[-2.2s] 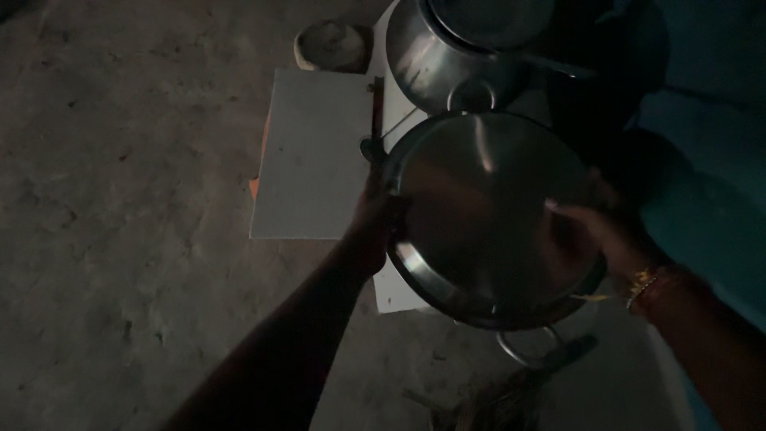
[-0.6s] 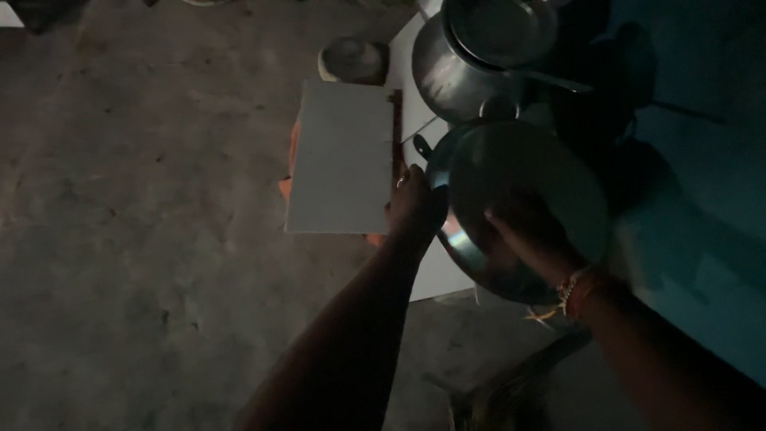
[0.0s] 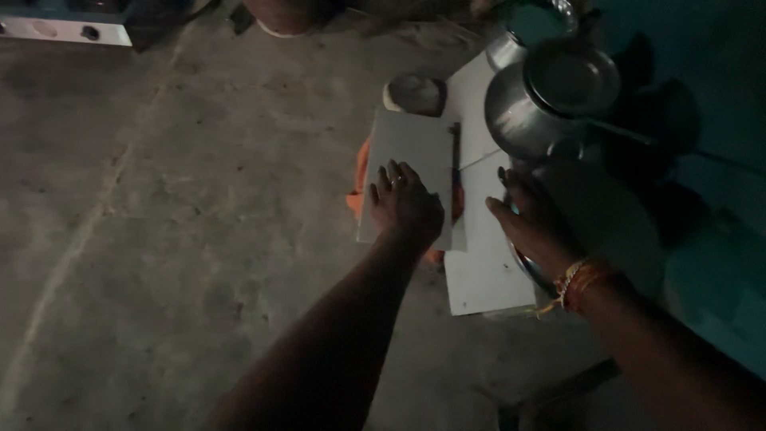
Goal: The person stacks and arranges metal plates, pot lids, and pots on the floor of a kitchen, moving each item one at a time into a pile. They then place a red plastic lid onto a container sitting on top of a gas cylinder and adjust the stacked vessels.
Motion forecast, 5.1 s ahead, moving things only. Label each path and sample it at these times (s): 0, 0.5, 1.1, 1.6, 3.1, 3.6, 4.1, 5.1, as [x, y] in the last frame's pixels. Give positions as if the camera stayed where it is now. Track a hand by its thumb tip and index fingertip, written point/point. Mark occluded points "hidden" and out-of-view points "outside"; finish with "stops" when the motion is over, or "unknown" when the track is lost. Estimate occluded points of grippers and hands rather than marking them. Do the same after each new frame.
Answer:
left hand: [434, 197]/[398, 160] [326, 171]/[291, 128] [206, 94]/[159, 60] [91, 56]/[42, 33] outside outside outside outside
right hand: [490, 207]/[507, 179] [395, 173]/[415, 139] [259, 84]/[274, 52] [153, 39]/[176, 19] outside outside outside outside

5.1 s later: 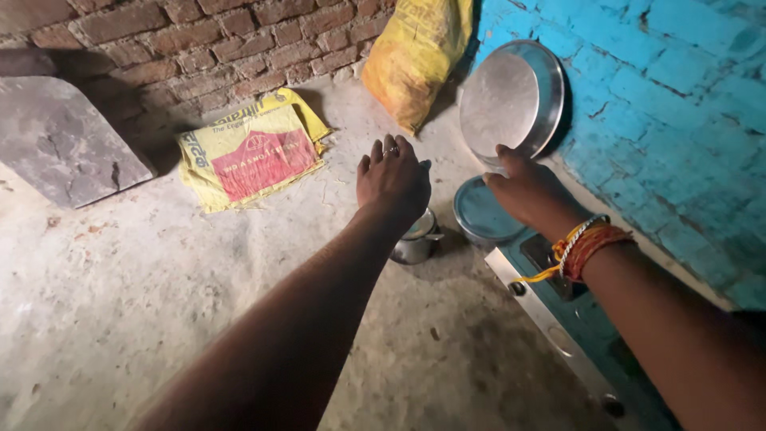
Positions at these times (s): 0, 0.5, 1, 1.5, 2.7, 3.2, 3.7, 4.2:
small steel pot with plate lid and ladle: [415, 235] [415, 235] [415, 235] [415, 235] [415, 235] [415, 235] [380, 185] [381, 186]
left hand: [426, 167]/[398, 137] [417, 108]/[393, 83] [394, 91]/[375, 71] [389, 91]/[369, 75] [370, 154]/[361, 144] [368, 184]/[362, 170] [376, 202]/[373, 188] [372, 207]/[369, 203]
right hand: [489, 179]/[502, 148] [468, 114]/[482, 89] [448, 96]/[462, 77] [433, 96]/[444, 79] [403, 160]/[415, 151] [404, 197]/[419, 180] [402, 212]/[416, 196] [414, 210]/[416, 190]

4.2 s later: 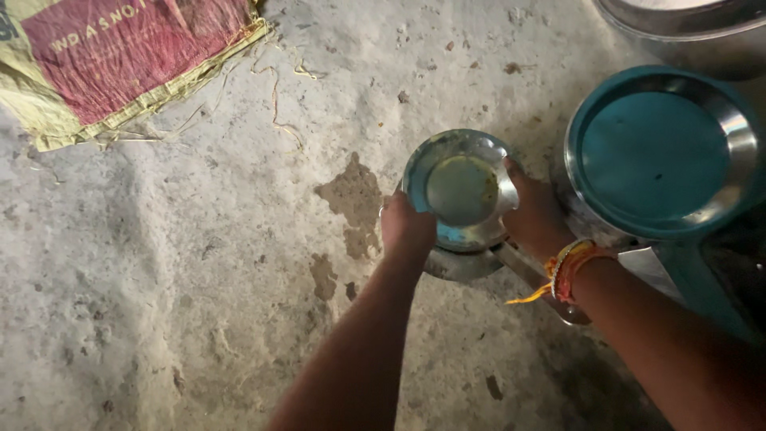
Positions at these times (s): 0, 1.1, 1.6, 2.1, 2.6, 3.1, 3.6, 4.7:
small steel pot with plate lid and ladle: [461, 201] [509, 188] [553, 199] [610, 233] [694, 288] [755, 367] outside outside
left hand: [420, 215]/[408, 197] [502, 235]/[488, 199] [581, 266]/[565, 214] [764, 359]/[741, 281] outside outside outside unknown
right hand: [508, 215]/[507, 162] [638, 251]/[659, 166] [749, 319]/outside outside outside outside outside unknown

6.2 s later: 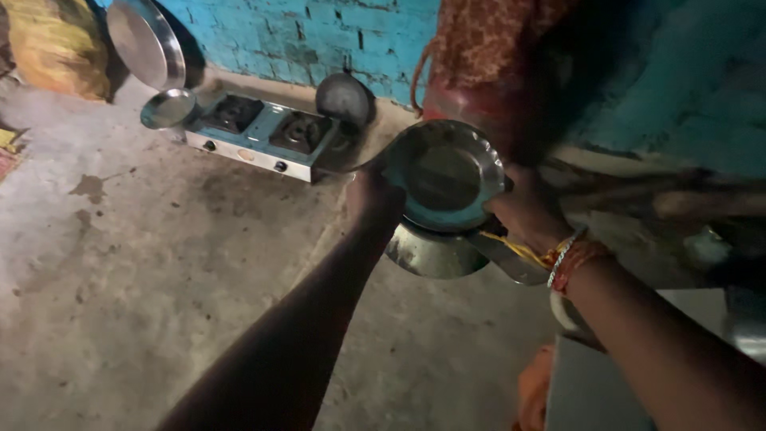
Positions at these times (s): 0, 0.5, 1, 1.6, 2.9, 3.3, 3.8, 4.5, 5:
small steel pot with plate lid and ladle: [443, 193] [539, 223] [606, 261] [630, 271] [622, 292] [632, 301] stops
left hand: [390, 189]/[391, 162] [484, 204]/[474, 187] [547, 241]/[540, 217] [588, 262]/[587, 248] [603, 285]/[599, 274] [620, 284]/[616, 288] [632, 296]/[627, 292] [608, 304]/[598, 297] [563, 269]/[542, 238]
right hand: [489, 203]/[484, 177] [581, 237]/[588, 205] [648, 281]/[644, 247] [658, 284]/[656, 268] [643, 306]/[642, 304] [652, 321]/[655, 307] [637, 319]/[636, 315] [631, 314]/[631, 313] [611, 273]/[623, 258]

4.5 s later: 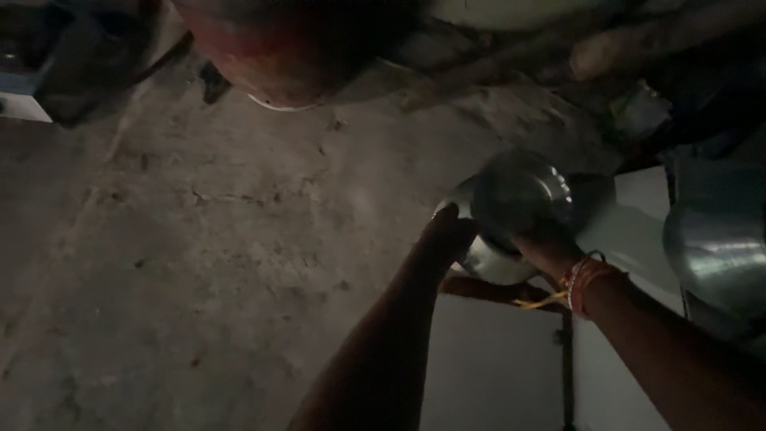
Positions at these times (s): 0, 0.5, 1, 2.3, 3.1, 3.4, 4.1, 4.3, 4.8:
small steel pot with plate lid and ladle: [516, 212] [501, 220] [501, 220] hidden hidden hidden hidden hidden hidden
left hand: [478, 225]/[468, 217] [376, 187]/[340, 138] [193, 122]/[137, 65] outside outside outside outside outside outside
right hand: [511, 231]/[515, 229] [457, 180]/[476, 153] [295, 132]/[314, 83] [8, 16]/outside outside outside outside outside outside

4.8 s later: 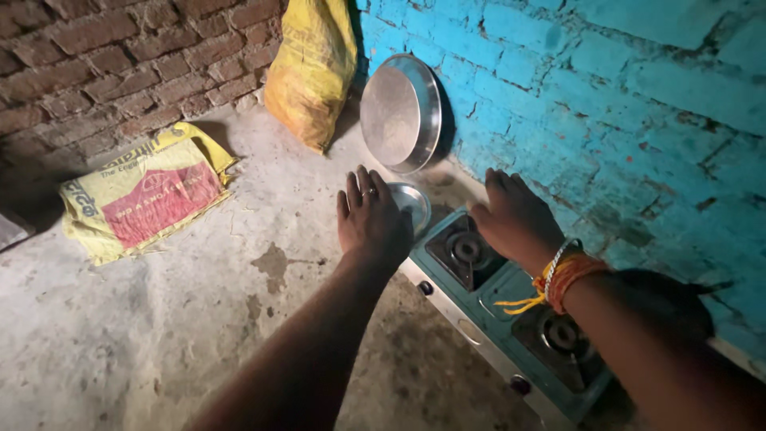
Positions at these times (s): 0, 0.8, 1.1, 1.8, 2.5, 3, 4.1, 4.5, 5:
steel vessel covered with a shiny round plate: [401, 210] [401, 210] [401, 210] [401, 210] [401, 210] [401, 210] [368, 175] [365, 174] [357, 170]
left hand: [409, 214]/[370, 171] [385, 159]/[366, 127] [377, 144]/[357, 119] [340, 147]/[326, 132] [301, 171]/[286, 159] [314, 188]/[304, 178] [340, 193]/[334, 180] [338, 193]/[335, 190] [328, 183]/[328, 181]
right hand: [481, 206]/[494, 173] [441, 149]/[455, 127] [427, 137]/[440, 122] [380, 148]/[394, 148] [340, 170]/[354, 150] [336, 185]/[348, 163] [385, 182]/[395, 160] [395, 182]/[395, 163] [396, 179]/[395, 157]

